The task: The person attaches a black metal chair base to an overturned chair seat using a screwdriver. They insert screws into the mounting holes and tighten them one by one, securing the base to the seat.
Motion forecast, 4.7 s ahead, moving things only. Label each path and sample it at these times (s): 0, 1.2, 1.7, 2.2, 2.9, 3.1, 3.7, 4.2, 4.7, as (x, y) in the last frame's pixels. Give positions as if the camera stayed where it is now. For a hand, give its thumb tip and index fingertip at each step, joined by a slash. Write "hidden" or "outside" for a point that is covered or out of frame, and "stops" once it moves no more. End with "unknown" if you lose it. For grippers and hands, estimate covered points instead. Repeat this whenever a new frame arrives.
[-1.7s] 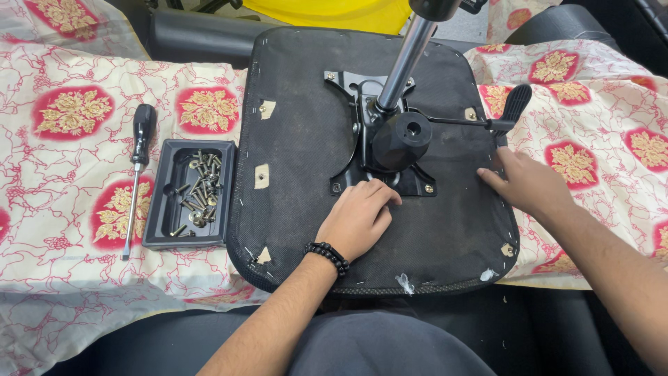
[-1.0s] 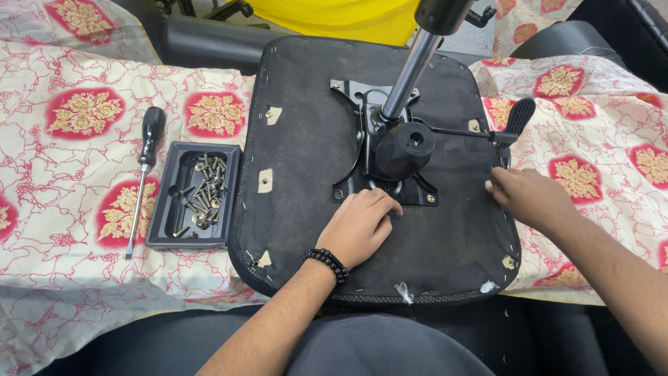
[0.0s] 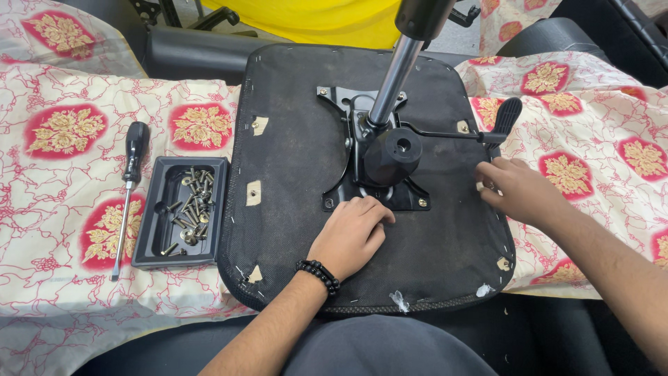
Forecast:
right hand: (477, 191)/(483, 179) (482, 195)/(487, 184) (484, 194)/(499, 191) (482, 191)/(492, 188) (484, 191)/(497, 184) (484, 191)/(489, 182) (492, 196)/(488, 187) (482, 193)/(491, 185) (485, 194)/(486, 188)

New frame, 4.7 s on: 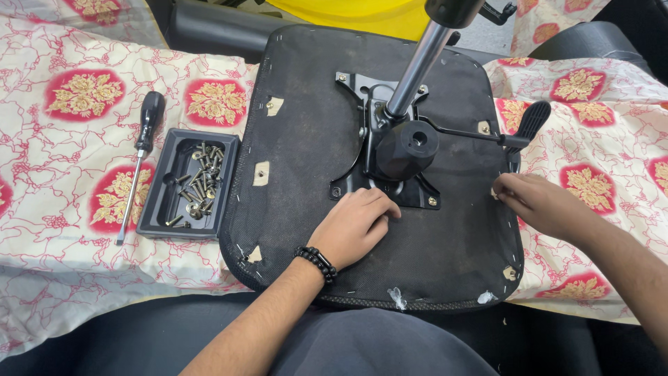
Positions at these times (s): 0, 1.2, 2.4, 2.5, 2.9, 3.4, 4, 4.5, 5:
black-handled screwdriver: (514, 163) (514, 163) (514, 163) (523, 188) (578, 198) (587, 191) (585, 188) (598, 178) (602, 158)
left hand: (385, 219)/(392, 216) (302, 216)/(308, 199) (394, 209)/(389, 207) (412, 219)/(406, 219) (417, 228)/(415, 221) (427, 206)/(423, 196) (433, 206)/(426, 200) (431, 208)/(424, 202) (437, 205)/(431, 197)
right hand: (496, 198)/(499, 193) (310, 222)/(308, 215) (511, 201)/(521, 201) (497, 202)/(519, 202) (547, 192)/(541, 197) (489, 182)/(504, 170) (478, 186)/(491, 170) (547, 145)/(511, 142) (551, 133)/(486, 148)

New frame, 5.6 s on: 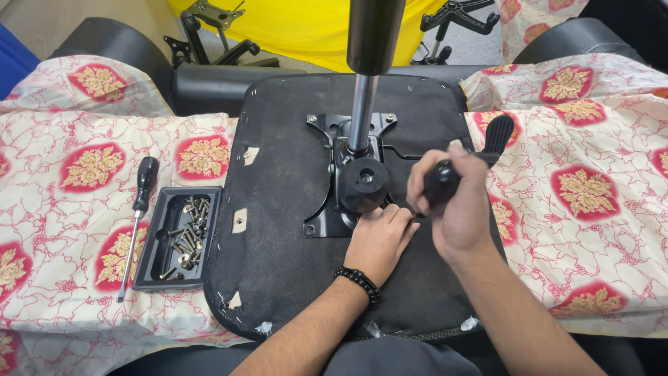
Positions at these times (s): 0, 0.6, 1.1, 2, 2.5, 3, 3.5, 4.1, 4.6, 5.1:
black-handled screwdriver: (437, 188) (433, 179) (438, 183) (428, 182) (435, 182) (447, 187) (458, 186) (445, 182) (447, 187) (446, 188)
left hand: (415, 228)/(406, 220) (413, 227)/(405, 220) (410, 225)/(406, 220) (412, 228)/(409, 217) (417, 226)/(410, 217) (421, 228)/(411, 223) (421, 227)/(413, 220) (430, 216)/(418, 209) (452, 207)/(442, 174) (463, 204)/(444, 166)
right hand: (451, 146)/(418, 190) (468, 144)/(441, 154) (485, 145)/(456, 148) (479, 145)/(450, 141) (492, 139)/(454, 147) (503, 148)/(465, 147) (512, 147)/(478, 144) (484, 152)/(456, 143) (490, 152)/(450, 150) (486, 159)/(465, 154)

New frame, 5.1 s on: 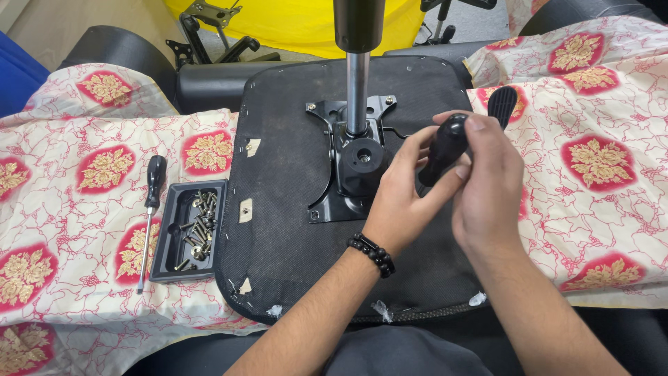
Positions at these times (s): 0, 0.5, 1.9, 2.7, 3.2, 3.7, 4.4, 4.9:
black-handled screwdriver: (440, 156) (446, 145) (448, 151) (448, 143) (454, 156) (459, 160) (451, 158) (450, 159)
left hand: (458, 170)/(438, 133) (460, 160)/(439, 117) (465, 162)/(440, 118) (460, 165)/(439, 132) (456, 176)/(441, 137) (458, 182)/(449, 154) (460, 178)/(437, 151) (457, 180)/(434, 160)
right hand: (478, 121)/(457, 119) (488, 111)/(479, 104) (482, 116)/(480, 105) (501, 103)/(470, 98) (516, 107)/(471, 108) (526, 103)/(478, 118) (489, 118)/(467, 118) (506, 122)/(473, 118)

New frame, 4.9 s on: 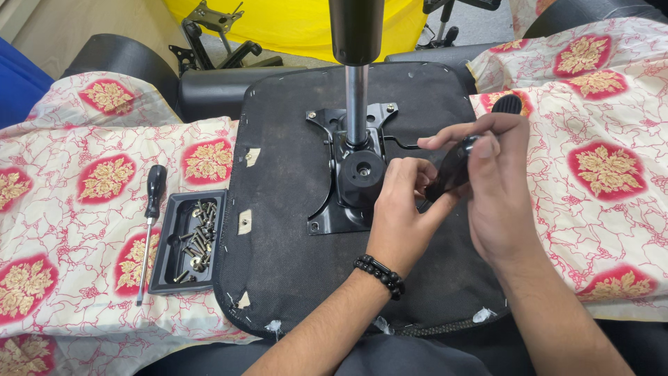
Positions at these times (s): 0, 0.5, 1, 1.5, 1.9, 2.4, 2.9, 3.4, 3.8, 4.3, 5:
black-handled screwdriver: (448, 173) (446, 170) (441, 174) (444, 170) (447, 163) (449, 165) (441, 165) (444, 165) (433, 177) (486, 166) (497, 193)
left hand: (455, 193)/(431, 172) (455, 189)/(436, 168) (453, 192)/(428, 170) (453, 189)/(433, 167) (453, 186)/(432, 164) (454, 186)/(437, 159) (456, 187)/(434, 157) (452, 190)/(436, 155) (442, 190)/(419, 174) (393, 237)/(390, 209) (412, 215)/(411, 206)
right hand: (504, 139)/(470, 133) (503, 135)/(463, 133) (469, 150)/(455, 132) (472, 141)/(465, 121) (490, 133)/(471, 121) (494, 135)/(477, 124) (463, 137)/(453, 121) (478, 135)/(469, 116) (444, 144)/(432, 136) (528, 124)/(535, 126) (577, 184)/(548, 178)

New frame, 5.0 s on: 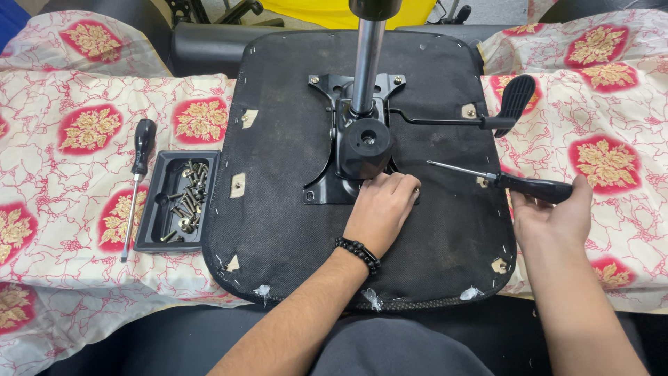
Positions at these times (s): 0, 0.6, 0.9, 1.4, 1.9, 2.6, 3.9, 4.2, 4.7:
black-handled screwdriver: (503, 181) (482, 165) (484, 154) (485, 97) (364, 38) (349, 16) (328, 9) (328, 14) (329, 15)
brass-coloured screw: (416, 191) (192, 199) hidden hidden hidden hidden hidden hidden hidden
brass-coloured screw: (314, 79) (314, 79) (314, 79) (314, 79) (320, 76) (322, 77) (320, 62) hidden hidden
left hand: (419, 193)/(419, 183) (205, 192)/(199, 184) (187, 191)/(181, 185) (306, 91)/(307, 84) (312, 81)/(317, 75) (316, 83)/(323, 72) (330, 45)/(326, 41) (331, 46)/(324, 45) (342, 28)/(338, 29)
right hand: (586, 178)/(556, 170) (554, 154)/(526, 153) (558, 142)/(529, 136) (584, 87)/(538, 92) outside outside outside outside outside

